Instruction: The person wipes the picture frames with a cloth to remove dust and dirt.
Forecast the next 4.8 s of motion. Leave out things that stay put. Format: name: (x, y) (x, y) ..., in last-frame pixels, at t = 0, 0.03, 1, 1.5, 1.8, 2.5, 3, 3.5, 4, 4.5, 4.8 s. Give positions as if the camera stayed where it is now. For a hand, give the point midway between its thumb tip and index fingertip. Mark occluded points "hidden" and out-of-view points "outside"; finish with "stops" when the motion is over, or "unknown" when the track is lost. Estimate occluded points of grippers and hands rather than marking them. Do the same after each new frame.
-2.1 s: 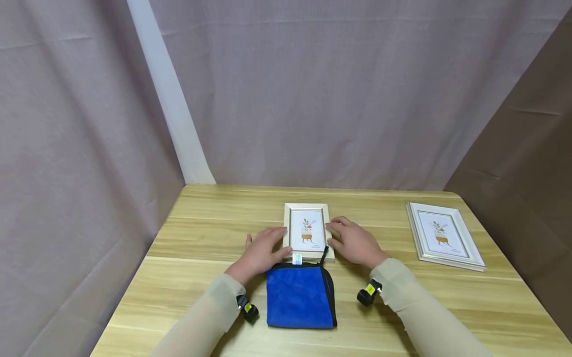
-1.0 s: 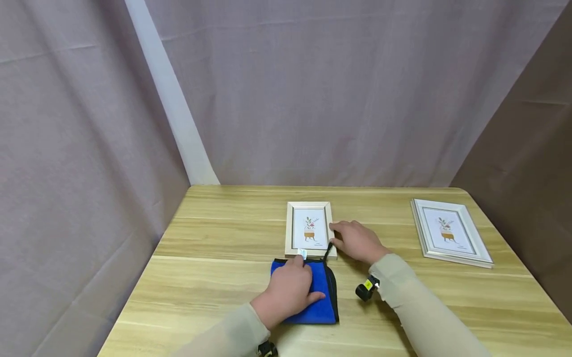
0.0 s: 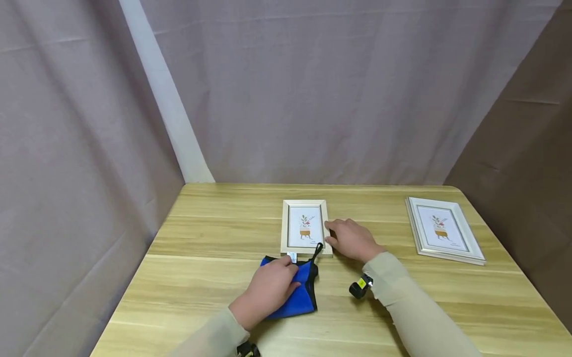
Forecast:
blue cloth with black trim: (289, 287) (287, 287) (265, 266) (265, 266) (265, 266) (267, 249) (267, 240) (267, 232) (268, 225) (268, 220) (268, 218)
left hand: (308, 277) (306, 276) (289, 254) (296, 254) (295, 252) (296, 237) (296, 228) (296, 220) (296, 213) (296, 208) (296, 207)

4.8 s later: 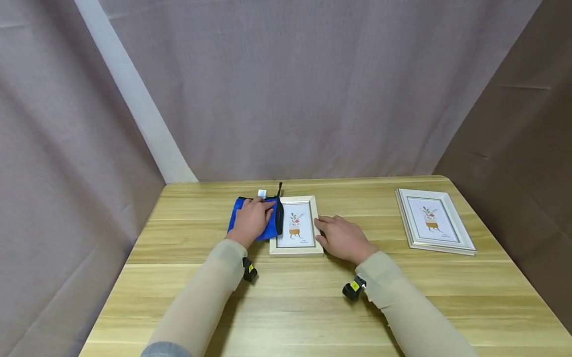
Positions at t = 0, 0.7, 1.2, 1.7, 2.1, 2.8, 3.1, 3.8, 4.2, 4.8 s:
blue cloth with black trim: (256, 218) (256, 219) (256, 224) (256, 233) (255, 244) (256, 261) (256, 268) (258, 269) (265, 268) (269, 271)
left hand: (284, 205) (284, 207) (285, 211) (285, 220) (285, 230) (286, 246) (286, 254) (289, 255) (296, 254) (302, 260)

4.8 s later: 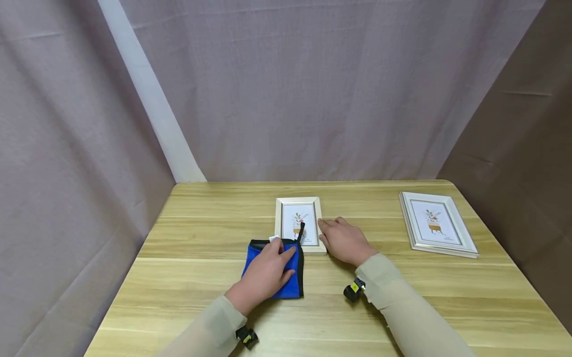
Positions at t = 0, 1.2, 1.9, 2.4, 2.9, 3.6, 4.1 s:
blue cloth with black trim: (273, 269) (301, 302) stops
cream wooden picture frame: (299, 225) (299, 225) (299, 225) (299, 224) (297, 225) (273, 225) (258, 225)
left hand: (306, 258) (336, 294) (298, 237) (291, 228) (288, 226) (264, 227) (249, 227)
right hand: (328, 228) (328, 227) (335, 223) (350, 223) (349, 225) (354, 227) (367, 226)

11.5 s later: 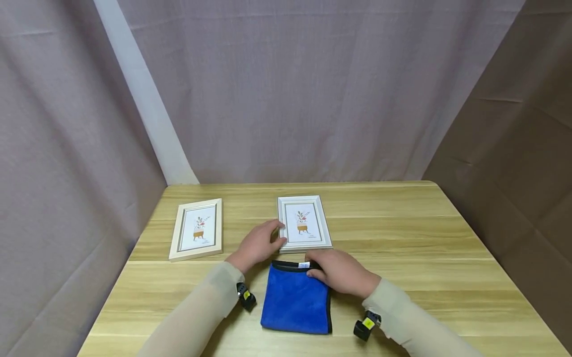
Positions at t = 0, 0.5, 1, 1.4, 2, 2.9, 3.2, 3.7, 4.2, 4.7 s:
blue cloth with black trim: (297, 297) (337, 267) (347, 259) (346, 258) (344, 257) (344, 255) (343, 253) (342, 249) (341, 242) (338, 234)
right hand: (316, 268) (353, 241) (363, 232) (339, 241) (332, 247) (331, 245) (331, 242) (330, 238) (329, 233) (327, 226)

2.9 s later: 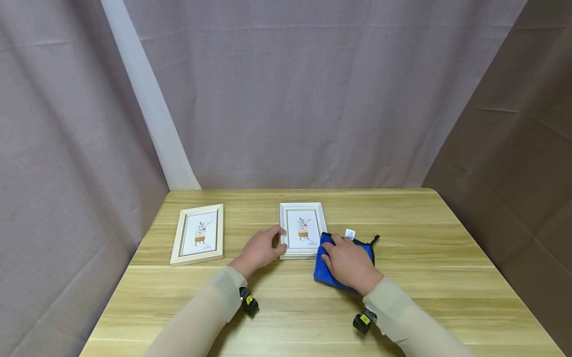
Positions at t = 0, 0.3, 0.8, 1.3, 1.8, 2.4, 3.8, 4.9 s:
blue cloth with black trim: (344, 261) (343, 258) (342, 254) (342, 248) (339, 240) (337, 233) (333, 219) (323, 217)
right hand: (332, 250) (332, 247) (331, 244) (330, 238) (328, 231) (326, 223) (324, 211) (310, 211)

